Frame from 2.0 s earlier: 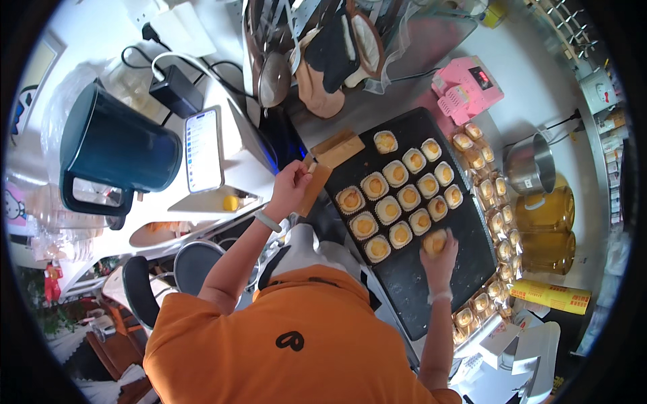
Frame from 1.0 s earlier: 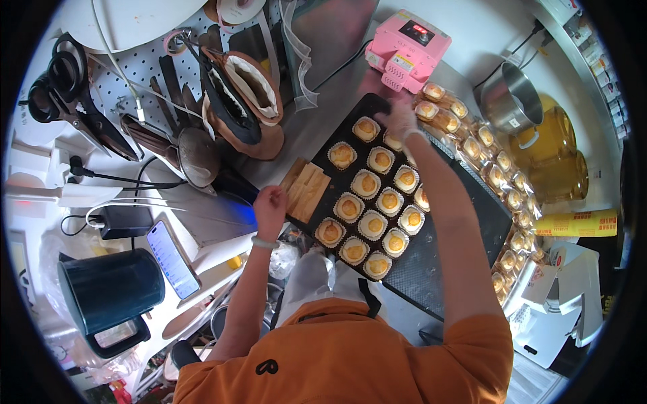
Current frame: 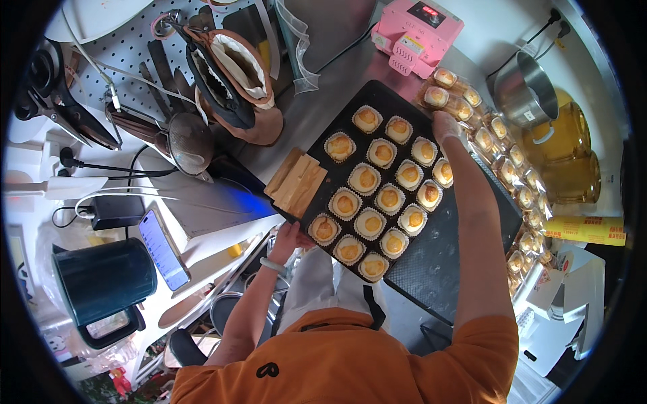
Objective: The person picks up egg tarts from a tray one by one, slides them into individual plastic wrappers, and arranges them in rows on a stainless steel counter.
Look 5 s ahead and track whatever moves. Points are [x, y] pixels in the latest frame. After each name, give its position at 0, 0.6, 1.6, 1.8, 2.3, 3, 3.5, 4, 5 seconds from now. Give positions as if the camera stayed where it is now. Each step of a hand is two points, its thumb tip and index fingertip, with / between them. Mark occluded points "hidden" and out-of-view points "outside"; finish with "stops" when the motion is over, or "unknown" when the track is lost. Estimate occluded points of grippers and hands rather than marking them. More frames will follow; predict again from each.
black baking tray of egg tarts: [368, 180] [359, 184] [448, 243] [455, 248] [457, 244] [455, 241] [456, 235] [432, 249] [396, 211]
stack of brown wrappers: [296, 183] [279, 191] [381, 238] [392, 247] [397, 255] [400, 252] [398, 246] [373, 238] [327, 203]
egg tart in paper cup: [367, 119] [353, 118] [454, 182] [457, 191] [452, 192] [452, 187] [455, 184] [443, 192] [395, 143]
egg tart in paper cup: [445, 172] [438, 177] [507, 252] [510, 252] [508, 241] [505, 234] [508, 231] [492, 255] [468, 204]
browned egg tart in paper cup: [430, 195] [422, 202] [491, 272] [496, 272] [498, 261] [498, 253] [496, 251] [476, 272] [455, 224]
egg tart in paper cup: [425, 151] [416, 154] [497, 230] [500, 232] [498, 224] [497, 217] [496, 216] [481, 236] [452, 183]
left hand: [297, 222]/[304, 226] [283, 233]/[287, 234] [374, 282]/[378, 287] [387, 287]/[392, 288] [399, 293]/[404, 292] [401, 286]/[406, 287] [393, 280]/[397, 278] [370, 273]/[369, 272] [330, 239]/[337, 241]
right hand: [437, 121]/[436, 120] [430, 120]/[425, 116] [509, 200]/[507, 196] [510, 204]/[508, 200] [505, 193]/[503, 192] [508, 193]/[505, 190] [521, 213]/[520, 209] [518, 237]/[521, 232] [461, 237]/[451, 239]

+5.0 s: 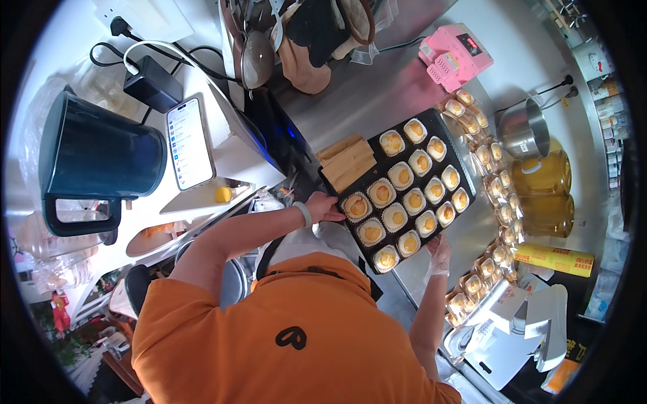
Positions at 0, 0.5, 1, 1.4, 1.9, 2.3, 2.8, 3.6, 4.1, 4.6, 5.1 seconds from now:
egg tart in paper cup: [460, 200] [461, 197] [461, 197] [461, 197] [461, 197] [461, 197] [461, 197] [456, 187] [481, 205] [455, 227] [445, 247]
brown and clear plastic wrapper: hidden hidden [348, 154] [374, 180] [374, 205] [372, 219] [403, 246] [374, 258] [407, 253] [405, 260] [397, 261]
left hand: [337, 197]/[341, 202] [363, 159]/[356, 152] [362, 157]/[357, 151] [386, 164]/[380, 161] [370, 209]/[367, 204] [362, 214]/[364, 210] [401, 235]/[403, 233] [382, 243]/[380, 243] [417, 231]/[415, 229] [417, 235]/[414, 232] [403, 223]/[409, 220]
right hand: [446, 231]/[434, 232] [446, 241]/[446, 239] [443, 257]/[445, 255] [452, 222]/[449, 212] [385, 208]/[383, 196] [391, 214]/[386, 202] [421, 237]/[417, 224] [446, 194]/[460, 179] [471, 219]/[491, 181] [446, 234]/[465, 198] [441, 251]/[447, 218]

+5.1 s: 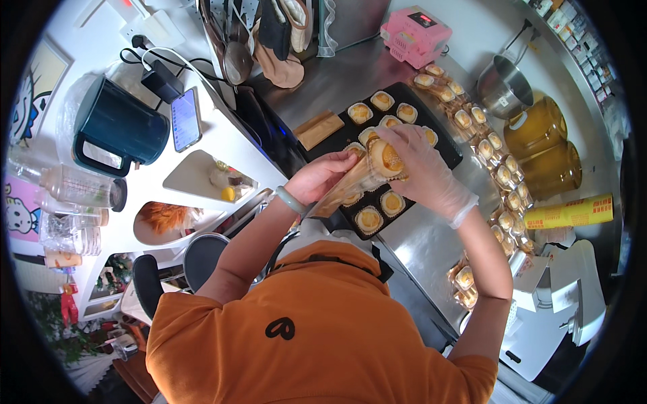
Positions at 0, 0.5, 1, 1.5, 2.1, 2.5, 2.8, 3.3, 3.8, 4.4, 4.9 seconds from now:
egg tart in paper cup: [387, 159] [389, 177] [383, 183] [356, 184] [403, 213] [502, 203] [495, 198] stops
brown and clear plastic wrapper: [348, 186] [341, 203] [340, 200] [342, 188] [405, 206] [504, 204] [496, 199] stops
brown and clear plastic wrapper: hidden hidden hidden hidden hidden hidden hidden hidden [330, 128] [358, 143] [345, 183]
left hand: [353, 156]/[364, 157] [365, 172]/[386, 175] [359, 169]/[384, 179] [356, 161]/[378, 166] [412, 180]/[426, 189] [396, 176]/[408, 190] [369, 173]/[383, 184] [314, 137]/[313, 136] [328, 121]/[325, 120] [355, 135]/[357, 131] [340, 181]/[343, 180]
right hand: [399, 178]/[382, 130] [406, 193]/[377, 148] [404, 199]/[371, 149] [385, 208]/[363, 133] [418, 211]/[421, 208] [508, 211]/[508, 208] [503, 203]/[501, 211] [503, 202]/[510, 204] [450, 250]/[465, 237] [411, 168]/[413, 157] [357, 188]/[356, 175]

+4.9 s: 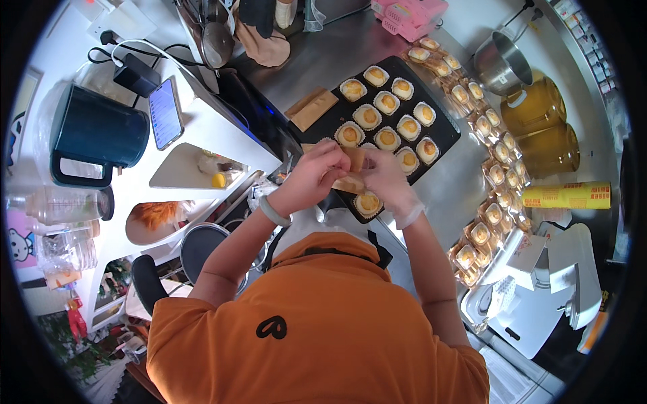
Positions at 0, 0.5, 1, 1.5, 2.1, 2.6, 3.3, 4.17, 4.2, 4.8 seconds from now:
browned egg tart in paper cup: [428, 150] [427, 149] [423, 146] [403, 126] [379, 128] [386, 126] [387, 131] [381, 168] [380, 169] [350, 196]
brown and clear plastic wrapper: [344, 170] [335, 178] [320, 187] [339, 171] [338, 172] [339, 172] [339, 166] [339, 186] [339, 186] [345, 192]
left hand: [338, 169]/[342, 168] [328, 175]/[327, 172] [319, 178]/[316, 176] [342, 154]/[339, 156] [341, 152]/[341, 152] [343, 155]/[346, 151] [338, 147]/[344, 143] [355, 166]/[376, 168] [356, 167]/[376, 168] [349, 153]/[375, 157]
right hand: [356, 174]/[354, 159] [415, 157]/[432, 137] [419, 163]/[433, 133] [407, 147]/[408, 97] [389, 150]/[375, 99] [396, 150]/[383, 97] [398, 155]/[382, 102] [400, 181]/[358, 140] [400, 180]/[357, 140] [369, 215]/[351, 141]

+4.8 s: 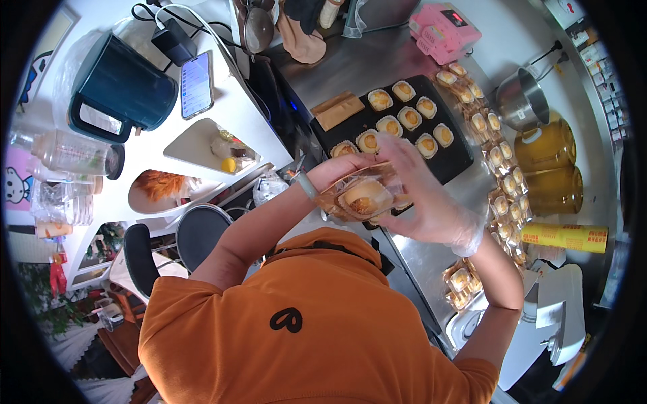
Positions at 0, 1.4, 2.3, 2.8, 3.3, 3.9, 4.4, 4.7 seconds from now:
browned egg tart in paper cup: [364, 199] [486, 212] [486, 212] [486, 212] [486, 212] [486, 212] [486, 212] hidden
brown and clear plastic wrapper: [358, 195] [486, 213] [486, 213] [486, 213] [486, 213] [486, 213] [486, 213] hidden
brown and clear plastic wrapper: hidden hidden hidden [346, 110] [363, 110] [355, 164] [335, 171] [312, 188]
left hand: [373, 155]/[397, 163] [518, 329]/[535, 324] [345, 109]/[347, 105] [348, 102]/[348, 100] [368, 97]/[365, 94] [352, 164]/[352, 161] [326, 162]/[324, 161] [304, 183]/[302, 183]
right hand: [385, 215]/[383, 142] [500, 218]/[502, 222] [490, 237]/[499, 236] [470, 269]/[484, 266] [453, 203]/[461, 191] [357, 165]/[355, 151] [432, 146]/[446, 128] [439, 147]/[449, 119]

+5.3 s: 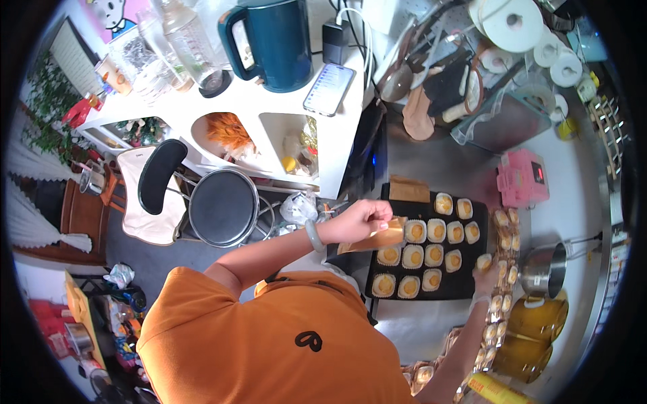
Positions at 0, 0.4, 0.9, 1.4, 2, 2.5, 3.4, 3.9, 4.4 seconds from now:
egg tart in paper cup: [484, 263] [463, 236] [454, 243] [450, 248] [441, 253] [435, 262] [435, 253] [424, 258] [421, 296]
brown and clear plastic wrapper: [374, 236] [407, 240] [407, 239] [409, 231] [400, 240] [395, 245] [410, 251] [415, 255] [424, 292]
left hand: [386, 225]/[383, 224] [420, 230]/[420, 229] [424, 228]/[422, 227] [428, 221]/[425, 223] [424, 236]/[432, 240] [426, 245]/[428, 260] [432, 233]/[444, 246] [429, 236]/[439, 251] [437, 273]/[440, 282]
right hand: [477, 270]/[496, 254] [455, 253]/[483, 215] [449, 262]/[469, 223] [453, 265]/[464, 226] [442, 270]/[451, 228] [444, 276]/[444, 234] [453, 264]/[469, 236] [456, 261]/[453, 255] [443, 307]/[443, 300]

